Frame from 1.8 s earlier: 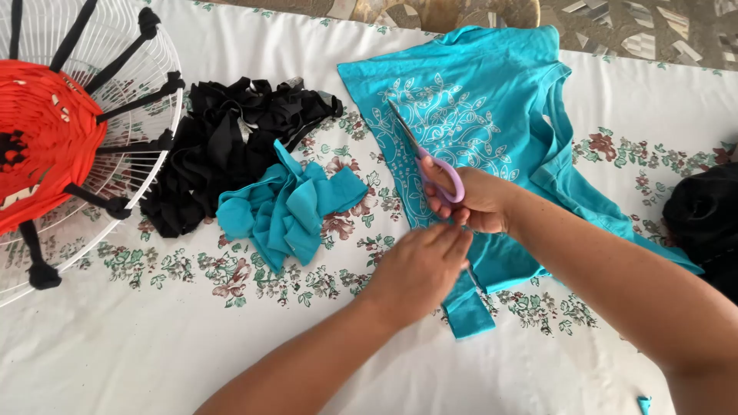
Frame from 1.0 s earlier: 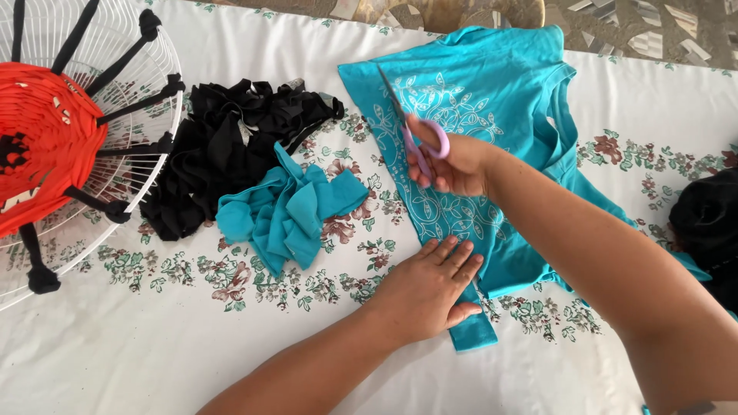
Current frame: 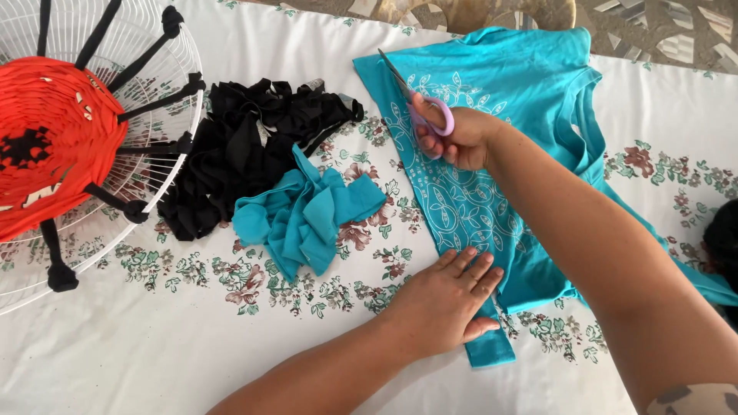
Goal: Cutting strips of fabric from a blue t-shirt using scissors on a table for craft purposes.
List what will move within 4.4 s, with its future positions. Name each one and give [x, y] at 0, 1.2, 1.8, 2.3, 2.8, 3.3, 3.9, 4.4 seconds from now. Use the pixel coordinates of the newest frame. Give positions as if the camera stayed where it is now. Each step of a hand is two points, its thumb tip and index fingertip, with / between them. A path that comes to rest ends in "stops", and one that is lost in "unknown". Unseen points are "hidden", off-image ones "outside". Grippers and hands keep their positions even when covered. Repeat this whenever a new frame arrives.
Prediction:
purple-handled scissors: [413, 98] [414, 59] [543, 211] [603, 222] [526, 264] [519, 256] [518, 258] [516, 263]
turquoise t-shirt with white leaf print: [519, 115] [527, 115] [530, 154] stops
long turquoise printed fabric strip: hidden [437, 204] [451, 211] [451, 212] [485, 188] [482, 202] [479, 200] [473, 207]
left hand: [495, 324]/[495, 269] [501, 325]/[501, 271] [503, 334]/[481, 313] [534, 290]/[512, 227] [526, 192]/[504, 215] [515, 201]/[500, 222] [502, 195]/[496, 213] [492, 176]/[484, 183]
right hand: [416, 93]/[430, 137] [411, 51]/[408, 94] [535, 248]/[526, 260] [539, 266]/[547, 255] [533, 327]/[511, 310] [516, 315]/[500, 301] [512, 308]/[507, 308] [512, 315]/[513, 319]

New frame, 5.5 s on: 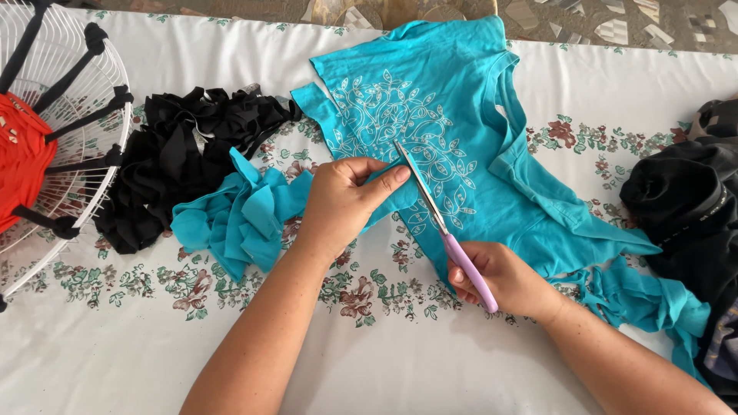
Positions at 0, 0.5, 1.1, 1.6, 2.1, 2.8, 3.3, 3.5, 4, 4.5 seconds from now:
purple-handled scissors: [445, 234] [443, 235] [441, 251] [442, 253] [446, 255] [476, 205] [466, 207] [471, 208] [528, 198] [464, 222]
long turquoise printed fabric strip: [390, 196] [376, 197] [355, 208] [362, 221] [361, 232] [372, 270] [386, 334] [388, 301] [394, 323] [395, 299]
left hand: [405, 173]/[399, 182] [385, 165]/[384, 167] [367, 179]/[370, 179] [378, 200]/[379, 196] [381, 215]/[381, 207] [401, 191]/[396, 185] [408, 303]/[371, 318] [399, 226]/[359, 209] [456, 269]/[442, 240] [388, 190]/[393, 192]
right hand: [446, 275]/[456, 287] [445, 275]/[458, 291] [445, 290]/[466, 299] [444, 296]/[467, 301] [447, 298]/[474, 302] [467, 239]/[467, 262] [455, 249]/[454, 257] [458, 251]/[457, 259] [460, 254]/[480, 233] [465, 275]/[444, 267]

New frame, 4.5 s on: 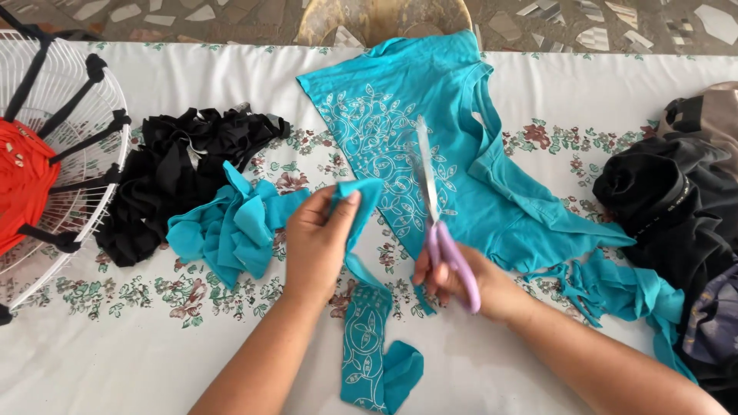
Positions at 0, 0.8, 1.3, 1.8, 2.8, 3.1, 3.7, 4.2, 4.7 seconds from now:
purple-handled scissors: [435, 224] [406, 256] [411, 255] [408, 259] [420, 247] [408, 253] [414, 262] stops
long turquoise printed fabric strip: [367, 297] [344, 294] [343, 294] [331, 298] [326, 298] [328, 297] [311, 303] [306, 303] [305, 302]
left hand: [357, 195]/[362, 197] [352, 202]/[361, 217] [351, 201]/[365, 206] [332, 196]/[337, 192] [354, 219]/[355, 217] [323, 194]/[324, 198] [327, 195]/[332, 189] [343, 208]/[343, 203] [332, 217]/[321, 191]
right hand: [435, 273]/[420, 268] [407, 309]/[410, 302] [411, 305]/[420, 301] [418, 308]/[419, 304] [422, 290]/[442, 297] [412, 296]/[430, 303] [417, 303]/[435, 309] [417, 300]/[428, 307] [417, 307]/[439, 310]

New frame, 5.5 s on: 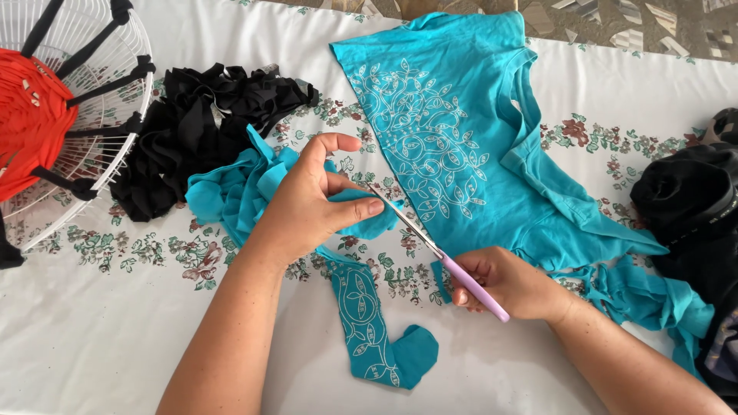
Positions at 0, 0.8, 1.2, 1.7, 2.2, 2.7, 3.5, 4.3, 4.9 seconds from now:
purple-handled scissors: [443, 256] [420, 248] [551, 294] [509, 192] [426, 179] [484, 279] [458, 273] [448, 267] [445, 258]
turquoise t-shirt with white leaf print: [472, 131] [472, 131] [472, 131] [465, 137] [409, 118] [428, 117] [422, 117] [426, 117] [428, 115]
long turquoise printed fabric strip: [352, 279] [398, 339] [265, 135] [278, 157] stops
small turquoise fabric scrap: [439, 281] [552, 333] [620, 365] [589, 354] stops
left hand: [375, 208]/[354, 149] [381, 317]/[399, 323] [263, 161]/[260, 164] [472, 156]/[457, 114] [409, 125]/[378, 88] [408, 236]/[413, 226] [413, 242]/[413, 219] [398, 239]/[407, 227] [395, 240]/[411, 228]
right hand: [445, 300]/[464, 302] [430, 271]/[434, 254] [588, 334]/[582, 328] [495, 236]/[510, 221] [440, 216]/[443, 201] [509, 296]/[503, 342] [470, 288]/[472, 331] [458, 281]/[468, 327] [456, 264]/[464, 313]

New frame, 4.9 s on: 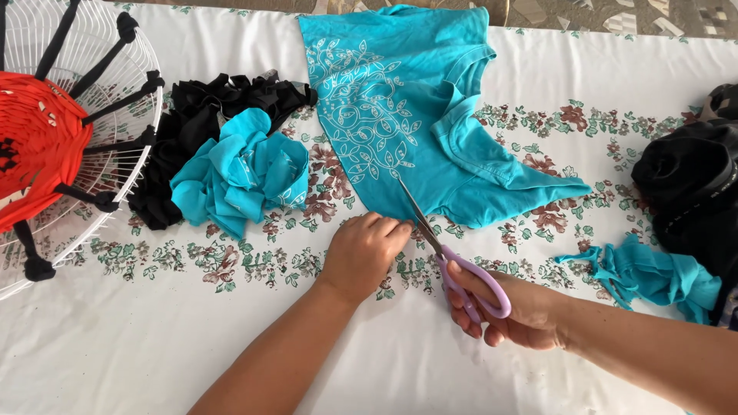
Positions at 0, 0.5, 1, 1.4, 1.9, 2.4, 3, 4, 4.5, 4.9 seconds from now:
purple-handled scissors: [441, 251] [440, 253] [440, 246] [430, 230] [428, 229] [421, 218] [420, 217] [419, 207] [481, 230] [493, 133]
turquoise t-shirt with white leaf print: [417, 114] [419, 113] [417, 115] [418, 116] [418, 119] [415, 119] [414, 119] [414, 124] [418, 129] [424, 128]
left hand: [392, 238]/[406, 225] [396, 241]/[407, 232] [398, 258]/[406, 226] [403, 262]/[399, 243] [400, 260]/[413, 232] [406, 264]/[415, 230] [406, 267]/[416, 239] [409, 282]/[419, 263] [396, 219]/[380, 178] [399, 222]/[388, 180]
right hand: [451, 256]/[463, 304] [445, 272]/[466, 314] [448, 258]/[461, 304] [432, 236]/[446, 283] [431, 238]/[442, 278] [447, 220]/[442, 271] [430, 225]/[447, 263] [433, 205]/[439, 254] [499, 253]/[495, 287] [465, 165]/[469, 175]

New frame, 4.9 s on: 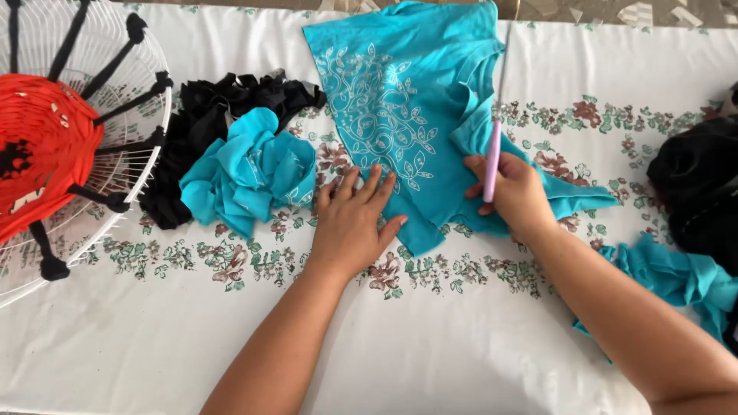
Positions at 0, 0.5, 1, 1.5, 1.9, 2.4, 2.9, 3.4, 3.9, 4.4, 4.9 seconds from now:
purple-handled scissors: [497, 124] [484, 220] [457, 243] [439, 221] [429, 198] [428, 198] [426, 171] [419, 180] [406, 162] [400, 156] [393, 146]
turquoise t-shirt with white leaf print: [427, 121] [443, 126] [446, 129] [447, 125] [446, 124] [447, 124] [446, 122] [445, 122] [442, 124] [441, 118] [441, 114]
left hand: [403, 217]/[392, 175] [426, 263]/[421, 229] [424, 249]/[425, 246] [429, 248]/[431, 249] [433, 253]/[434, 252] [432, 254]/[431, 251] [437, 266]/[442, 238] [437, 274]/[451, 245] [439, 276]/[463, 240] stops
right hand: [469, 158]/[473, 168] [505, 238]/[493, 282] [475, 254]/[478, 297] [445, 237]/[463, 275] [434, 200]/[445, 246] [437, 207]/[450, 248] [438, 166]/[447, 215] [425, 180]/[439, 223] [410, 158]/[422, 204] [403, 159]/[419, 197] [393, 147]/[414, 181]

